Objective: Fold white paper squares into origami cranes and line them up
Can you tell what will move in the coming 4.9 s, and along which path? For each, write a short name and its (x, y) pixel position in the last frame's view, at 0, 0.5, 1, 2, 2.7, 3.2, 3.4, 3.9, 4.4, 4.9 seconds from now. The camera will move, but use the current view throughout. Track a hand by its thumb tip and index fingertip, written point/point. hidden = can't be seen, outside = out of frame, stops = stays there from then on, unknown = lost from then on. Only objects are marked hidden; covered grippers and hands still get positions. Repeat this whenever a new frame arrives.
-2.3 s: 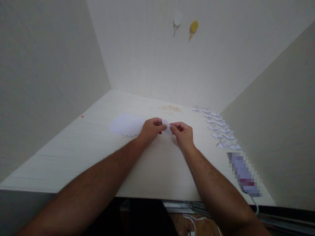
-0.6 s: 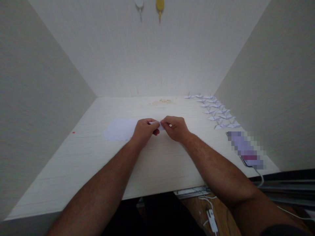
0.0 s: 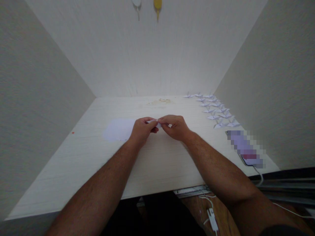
right hand: (162, 124)/(157, 125) (161, 121)/(162, 122) (159, 122)/(161, 121) (160, 122)/(161, 118) (161, 120)/(161, 120) (160, 120)/(162, 122) (160, 120)/(162, 123) (159, 121)/(162, 123) stops

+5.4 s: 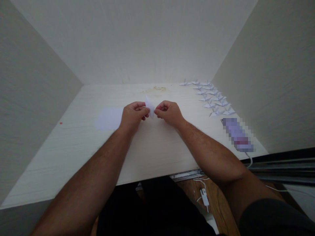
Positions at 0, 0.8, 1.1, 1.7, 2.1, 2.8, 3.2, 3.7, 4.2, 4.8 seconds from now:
left hand: (151, 110)/(147, 107) (152, 108)/(152, 111) (154, 109)/(154, 111) (155, 111)/(154, 114) (153, 110)/(153, 113) stops
right hand: (154, 111)/(157, 111) (156, 110)/(154, 107) (155, 110)/(156, 110) (156, 111)/(156, 114) (156, 110)/(153, 114) (158, 112)/(151, 114) (154, 110)/(156, 111) (154, 111)/(156, 113) stops

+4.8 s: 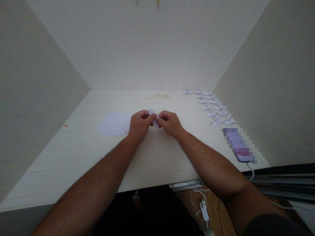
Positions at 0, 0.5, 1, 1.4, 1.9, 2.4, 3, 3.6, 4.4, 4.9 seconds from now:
left hand: (156, 114)/(153, 119) (156, 115)/(153, 120) (156, 114)/(153, 119) (156, 115)/(152, 120) (146, 105)/(153, 118) (157, 116)/(154, 117) (155, 118)/(157, 121) (157, 118)/(156, 121) (157, 115)/(156, 114) (157, 115)/(156, 115)
right hand: (156, 119)/(159, 122) (156, 121)/(159, 123) (155, 120)/(159, 123) (154, 121)/(158, 125) (157, 118)/(157, 119) (158, 116)/(159, 118) (158, 118)/(156, 121) (160, 119)/(156, 120) (160, 114)/(160, 115) (158, 117)/(159, 117)

